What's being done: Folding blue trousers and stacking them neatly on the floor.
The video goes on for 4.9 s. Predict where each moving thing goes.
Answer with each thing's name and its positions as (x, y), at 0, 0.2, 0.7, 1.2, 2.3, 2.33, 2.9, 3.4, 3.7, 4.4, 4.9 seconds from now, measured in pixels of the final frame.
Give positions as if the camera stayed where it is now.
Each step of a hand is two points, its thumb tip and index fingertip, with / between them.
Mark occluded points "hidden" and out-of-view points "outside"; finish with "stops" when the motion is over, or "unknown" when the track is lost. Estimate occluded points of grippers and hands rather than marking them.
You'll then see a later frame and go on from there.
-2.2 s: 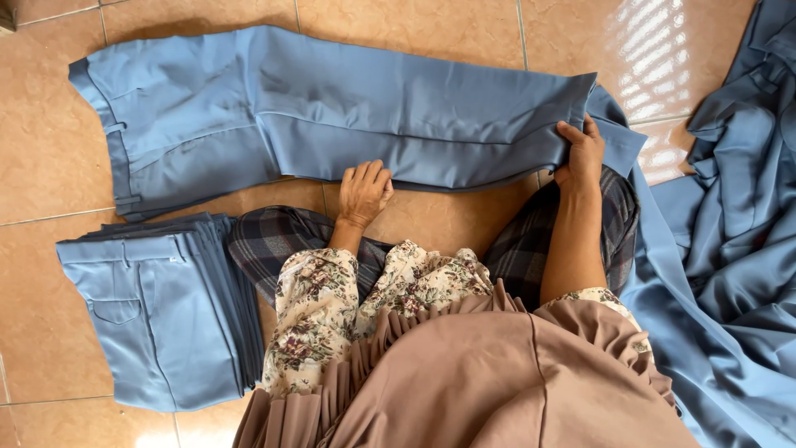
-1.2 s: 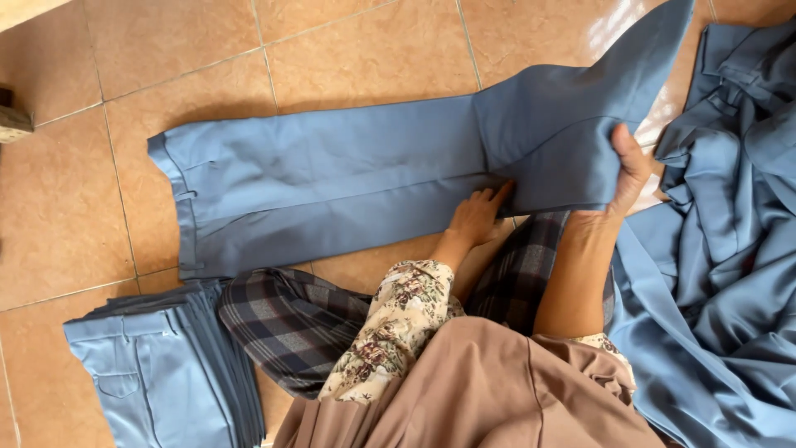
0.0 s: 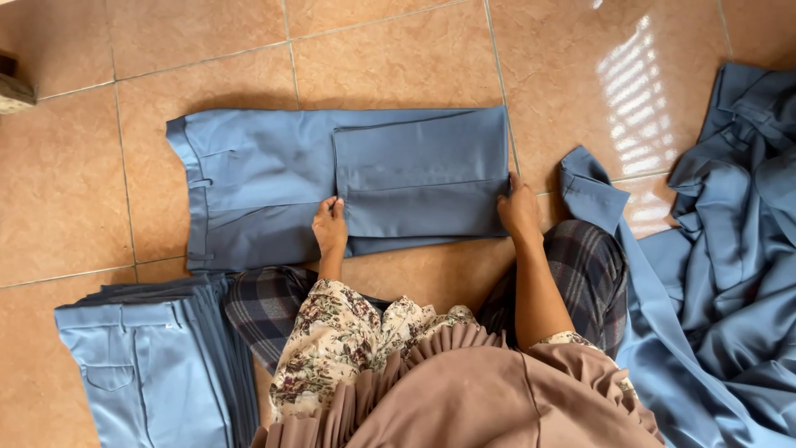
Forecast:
blue trousers: (348, 184) (347, 182) (351, 183) (344, 189) (389, 179) (400, 179) (434, 168) (413, 173) stops
left hand: (340, 199)/(338, 198) (342, 197)/(339, 197) (434, 209)/(432, 186) (382, 177)/(371, 154) (431, 212)/(409, 194) (442, 211)/(420, 193) (359, 170)/(385, 176) (349, 202)/(331, 189) (376, 191)/(358, 168) (384, 194)/(366, 175) (383, 193)/(364, 175)
right hand: (501, 196)/(512, 173) (509, 198)/(515, 176) (435, 200)/(437, 176) (453, 172)/(461, 145) (549, 170)/(549, 155) (555, 167)/(555, 148) (396, 201)/(397, 166) (459, 192)/(458, 178) (419, 191)/(420, 168) (421, 154)/(429, 129) (442, 149)/(454, 121)

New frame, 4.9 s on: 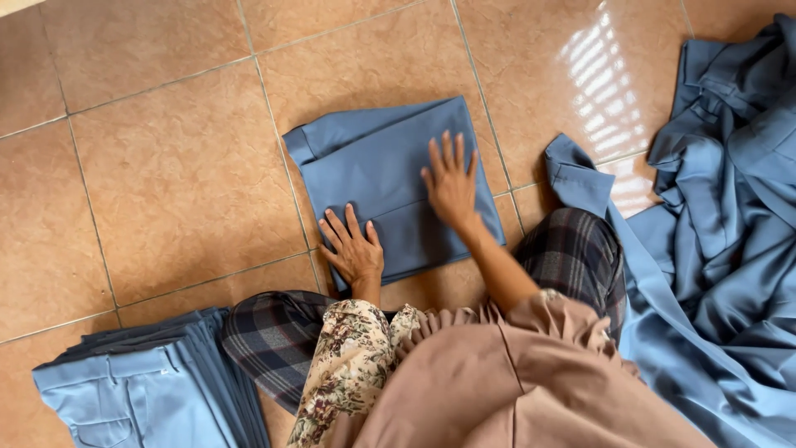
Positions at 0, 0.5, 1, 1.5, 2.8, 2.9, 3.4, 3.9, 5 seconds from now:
blue trousers: (396, 193) (396, 179) (402, 183) (331, 230) (389, 188) (386, 188) (385, 182) (382, 185) outside
left hand: (369, 221)/(347, 204) (350, 232)/(320, 220) (361, 236)/(341, 238) (316, 248)/(281, 244) (412, 267)/(397, 269) (415, 265)/(398, 266) (422, 266)/(403, 266) (420, 270)/(412, 272) outside
right hand: (425, 170)/(434, 141) (447, 200)/(461, 173) (457, 255)/(461, 196) (433, 252)/(415, 235) (464, 165)/(477, 161) (465, 159)/(478, 154) (467, 143)/(478, 141) (449, 188)/(464, 193) (60, 342)/(64, 307)

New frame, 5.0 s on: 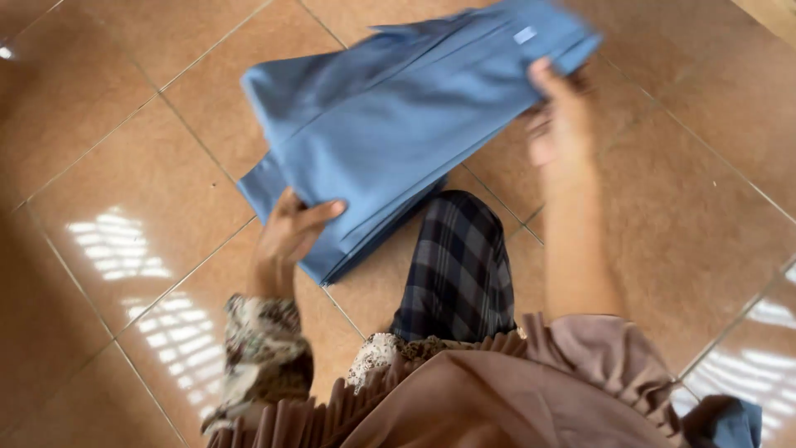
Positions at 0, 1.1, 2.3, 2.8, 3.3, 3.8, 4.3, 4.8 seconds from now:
blue trousers: (398, 124) (608, 279) stops
left hand: (341, 210)/(338, 186) (259, 212)/(238, 206) (666, 299)/(676, 272) outside outside outside outside outside
right hand: (541, 72)/(551, 57) (422, 176)/(436, 148) (682, 336)/(726, 337) outside outside outside outside outside

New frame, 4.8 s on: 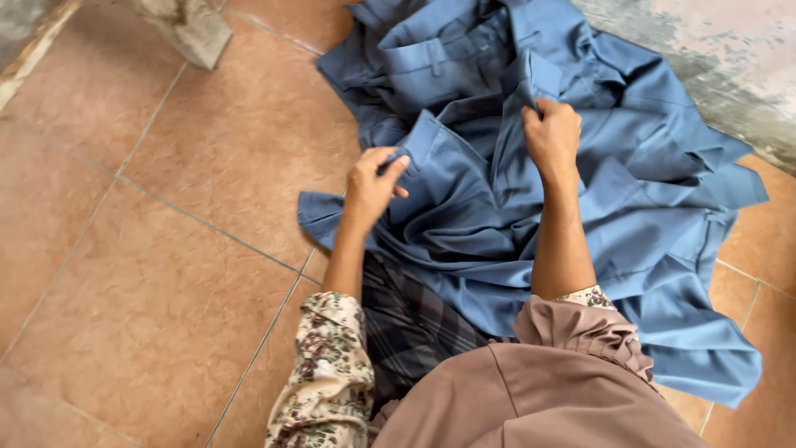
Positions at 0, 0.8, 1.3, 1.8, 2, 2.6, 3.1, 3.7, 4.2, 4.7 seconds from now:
blue trousers: (510, 187) (396, 220) (395, 223) (332, 242) (288, 275) (223, 344) (205, 361) (147, 444) outside outside
left hand: (404, 163)/(402, 152) (259, 282)/(233, 276) (258, 285)/(229, 285) (166, 370)/(141, 376) outside outside (161, 447)/(196, 440) outside (178, 424)/(206, 416) (233, 407)/(226, 406)
right hand: (525, 112)/(524, 119) (288, 246)/(288, 244) (286, 299)/(274, 284) (274, 316)/(260, 317) (259, 357)/(231, 359) (231, 411)/(211, 413) (228, 409)/(214, 411) (248, 363)/(242, 366) (232, 343)/(221, 348) (233, 350)/(220, 347)

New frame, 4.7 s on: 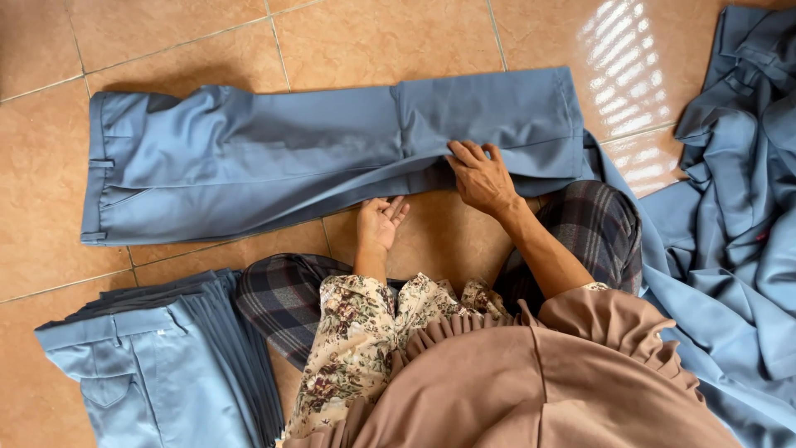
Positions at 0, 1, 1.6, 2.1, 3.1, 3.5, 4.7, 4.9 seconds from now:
blue trousers: (333, 149) (325, 156) (305, 133) (310, 170) (323, 188) (305, 186) (416, 182) (387, 179)
left hand: (386, 201)/(379, 194) (313, 172)/(314, 183) (228, 182)/(234, 196) (310, 213)/(332, 237) (339, 120)/(335, 119) (316, 113)/(312, 114) (508, 187)/(509, 161) (482, 177)/(486, 164)
right hand: (456, 169)/(448, 156) (502, 153)/(503, 161) (523, 116)/(511, 121) (527, 186)/(513, 190) (536, 163)/(552, 159) (520, 157)/(550, 147) (554, 161)/(574, 125) (510, 157)/(544, 107)

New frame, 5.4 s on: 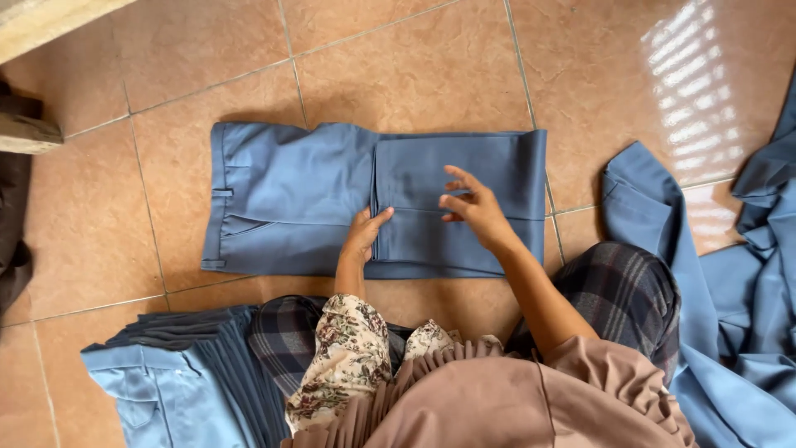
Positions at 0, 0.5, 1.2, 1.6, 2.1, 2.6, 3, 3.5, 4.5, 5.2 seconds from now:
blue trousers: (373, 202) (360, 193) (375, 178) (436, 185) (448, 180) (428, 187) (432, 187) (426, 186) (445, 182) (423, 192)
left hand: (389, 208)/(388, 205) (390, 203)/(378, 178) (399, 206)/(384, 183) (460, 220)/(447, 196) (385, 183)/(405, 187) (359, 217)/(347, 212) (491, 149)/(496, 138) (532, 129)/(522, 126) (377, 206)/(347, 205) (373, 211)/(369, 213)
right hand: (441, 200)/(447, 167) (421, 204)/(416, 176) (524, 195)/(540, 191) (578, 170)/(589, 138) (402, 195)/(425, 148) (491, 240)/(488, 227) (519, 232)/(530, 223) (510, 238)/(520, 233) (482, 239)/(489, 210) (492, 246)/(475, 205)

